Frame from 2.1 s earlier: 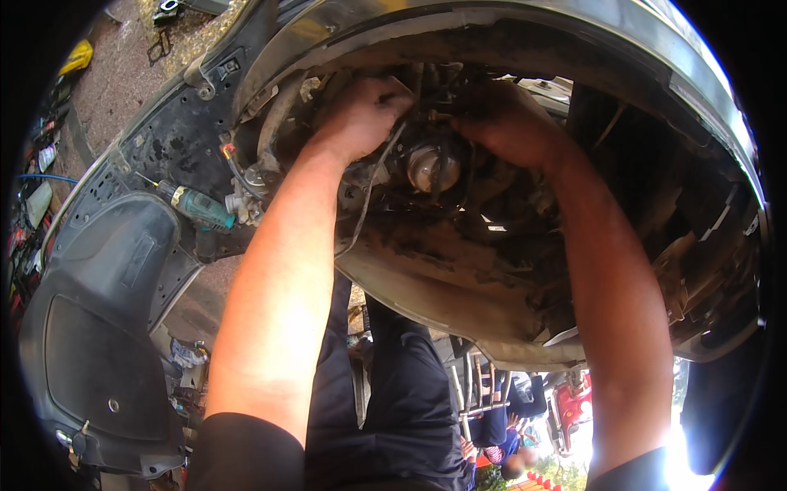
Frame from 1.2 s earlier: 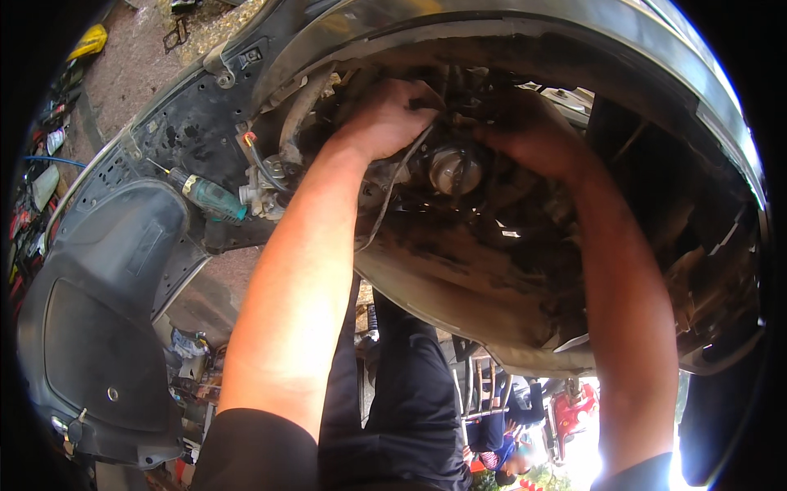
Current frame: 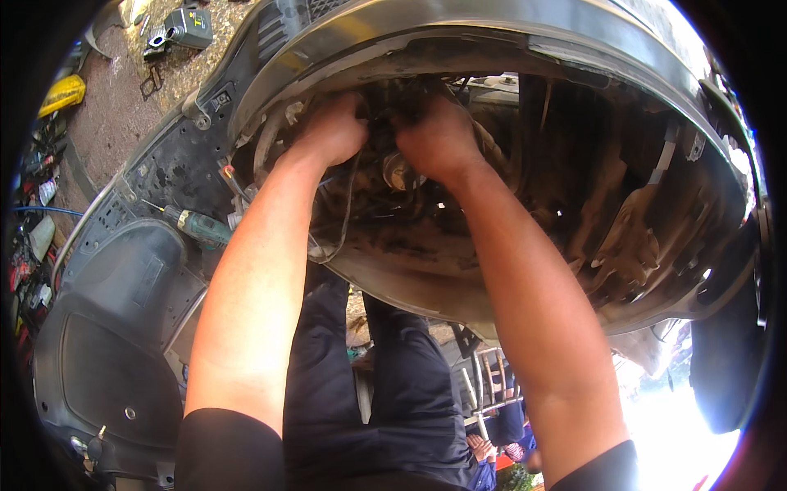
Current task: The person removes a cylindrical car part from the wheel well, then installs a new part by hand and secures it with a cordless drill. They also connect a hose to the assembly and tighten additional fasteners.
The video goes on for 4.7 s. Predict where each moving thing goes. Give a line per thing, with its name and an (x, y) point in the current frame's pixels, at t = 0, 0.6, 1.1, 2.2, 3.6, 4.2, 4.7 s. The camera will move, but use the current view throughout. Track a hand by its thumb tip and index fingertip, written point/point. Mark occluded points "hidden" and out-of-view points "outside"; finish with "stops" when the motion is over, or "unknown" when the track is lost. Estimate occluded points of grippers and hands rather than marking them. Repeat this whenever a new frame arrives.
dirty old metal carburetor: (400, 169) (400, 169) (400, 169) (400, 169) (400, 169) (400, 169) (416, 147)
throttle cable with bent metal end: hidden (366, 191) (350, 230) hidden hidden hidden hidden
left hand: (361, 123)/(362, 108) (335, 147)/(337, 151) (345, 151)/(350, 152) (415, 166)/(391, 171) (376, 268)/(373, 260) (363, 194)/(351, 182) (429, 171)/(403, 114)
right hand: (392, 117)/(397, 114) (354, 219)/(368, 211) (337, 263)/(351, 253) (378, 335)/(384, 311) (372, 262)/(371, 249) (381, 222)/(383, 208) (476, 154)/(479, 157)

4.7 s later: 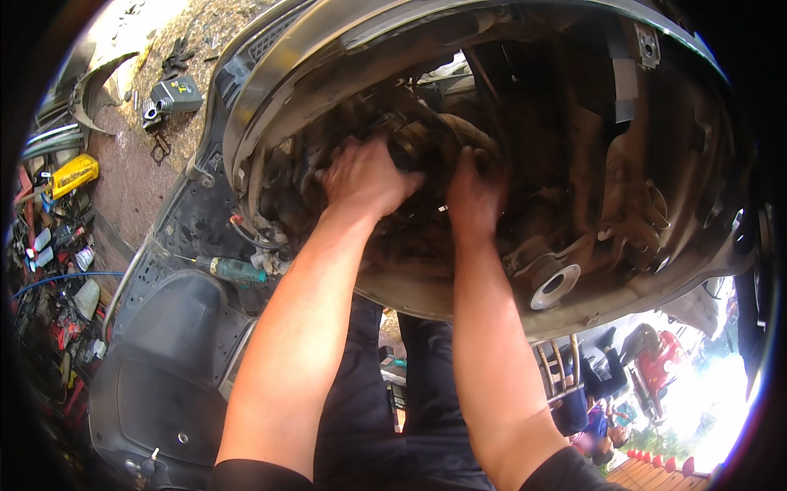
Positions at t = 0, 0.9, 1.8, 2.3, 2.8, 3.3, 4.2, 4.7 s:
dirty old metal carburetor: (401, 157) (393, 155) (390, 171) (393, 177) (387, 190) (386, 221) (321, 286) (363, 311)
dark rubber fuel hose: hidden hidden hidden hidden hidden hidden (356, 260) (396, 283)
left hand: (417, 178)/(380, 129) (407, 174)/(374, 138) (399, 187)/(383, 147) (405, 191)/(387, 154) (392, 210)/(386, 173) (381, 260)/(364, 227) (325, 328)/(292, 284) (362, 344)/(316, 302)
right hand: (461, 149)/(469, 150) (450, 115)/(447, 130) (445, 114)/(439, 130) (418, 176)/(411, 178) (407, 197)/(401, 186) (383, 256)/(404, 224) (365, 267)/(369, 257) (401, 288)/(415, 287)

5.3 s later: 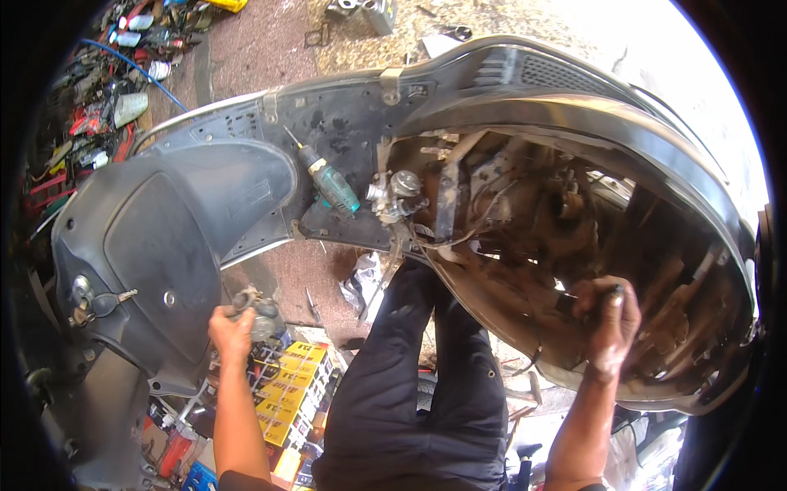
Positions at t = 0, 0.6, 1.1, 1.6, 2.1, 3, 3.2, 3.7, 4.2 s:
dirty old metal carburetor: (259, 317) (348, 297) (358, 279) hidden hidden hidden hidden hidden hidden
shiny new carburetor with drain tube: (396, 195) (396, 195) (406, 192) (355, 211) (513, 209) (555, 227) (563, 237) (561, 229) (558, 219)
dark rubber fuel hose: (617, 292) (635, 288) (591, 288) (533, 288) (533, 275) (527, 256) (529, 260) (537, 254) (528, 254)
left hand: (250, 309)/(239, 309) (345, 310)/(335, 305) (400, 216)/(396, 165) (366, 236)/(336, 184) (501, 249)/(480, 148) (520, 252)/(554, 179) (523, 253)/(566, 192) (526, 262)/(547, 180) (554, 220)/(542, 163)
right hand: (614, 290)/(595, 284) (630, 292)/(617, 282) (574, 292)/(569, 285) (524, 293)/(528, 285) (532, 286)/(535, 283) (523, 270)/(527, 273) (524, 275)/(524, 275) (533, 268)/(538, 273) (521, 269)/(527, 275)

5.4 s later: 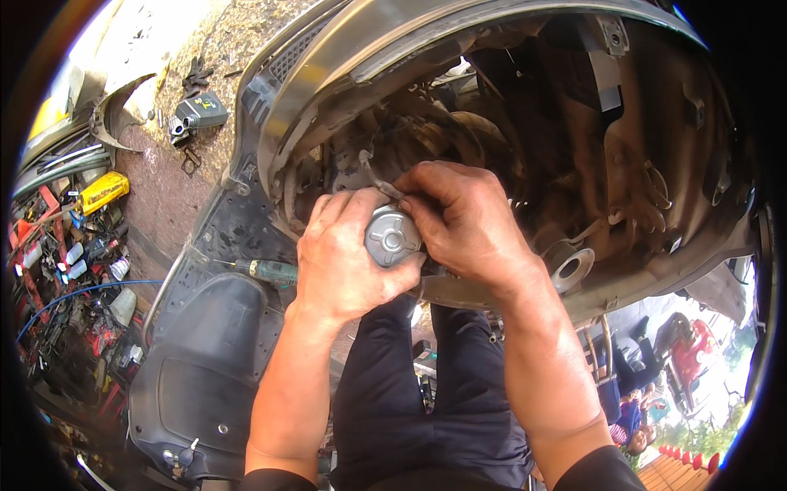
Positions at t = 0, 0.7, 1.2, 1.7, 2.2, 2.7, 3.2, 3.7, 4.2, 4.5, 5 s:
shiny new carburetor with drain tube: (392, 234) (398, 230) (408, 244) (424, 251) (412, 197) (383, 168) (378, 164) (372, 166) (380, 173) (381, 176) (394, 189)
left hand: (402, 255)/(383, 199) (409, 250)/(389, 185) (412, 263)/(405, 193) (426, 270)/(414, 204) (422, 216)/(394, 159) (405, 176)/(353, 115) (408, 175)/(354, 118) (402, 177)/(345, 118) (397, 183)/(350, 135) (397, 190)/(353, 140) (403, 212)/(381, 162)
right hand: (408, 200)/(408, 187) (426, 210)/(417, 181) (414, 205)/(419, 212) (431, 217)/(439, 205) (463, 204)/(467, 198) (451, 210)/(455, 200) (439, 184)/(447, 185) (437, 188)/(443, 182) (411, 207)/(435, 197) (397, 244)/(405, 228) (389, 279)/(392, 265)

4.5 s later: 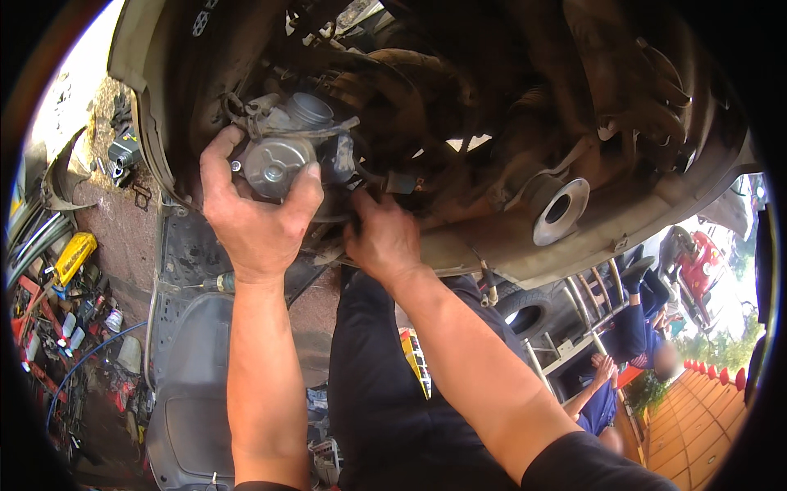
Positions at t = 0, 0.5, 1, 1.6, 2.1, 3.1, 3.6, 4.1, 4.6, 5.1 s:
shiny new carburetor with drain tube: (289, 153) (318, 162) (327, 156) (324, 157) (322, 148) (325, 145) (337, 129) (334, 113) (336, 118) (341, 114)
left hand: (311, 164)/(245, 124) (337, 184)/(294, 136) (332, 183)/(297, 149) (348, 178)/(305, 142) (353, 165)/(297, 127) (328, 175)/(303, 117) (340, 149)/(325, 113) (343, 133)/(329, 112) (337, 138)/(326, 118) (348, 138)/(327, 114)
right hand: (349, 220)/(355, 199) (347, 264)/(346, 246) (357, 246)/(350, 222) (382, 65)/(406, 70) (391, 63)/(394, 76) (391, 120)/(404, 112) (401, 99)/(417, 93) (371, 101)/(369, 95) (383, 110)/(393, 98) (374, 50)/(376, 66)

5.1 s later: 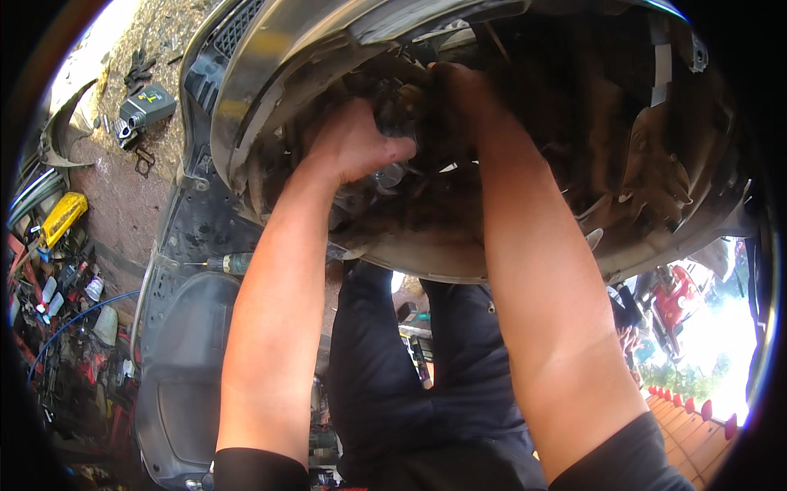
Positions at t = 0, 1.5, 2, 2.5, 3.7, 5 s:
shiny new carburetor with drain tube: (393, 120) (372, 144) (386, 131) (391, 124) (379, 130) (380, 135)
left hand: (400, 146)/(377, 116) (411, 156)/(334, 85) (400, 156)/(365, 103) (397, 156)/(357, 120) (395, 162)/(375, 106) (393, 166)/(359, 96)
right hand: (430, 65)/(423, 78) (444, 75)/(440, 78) (439, 72)/(438, 74) (432, 73)/(436, 77) (389, 122)/(395, 139) (398, 133)/(396, 145)

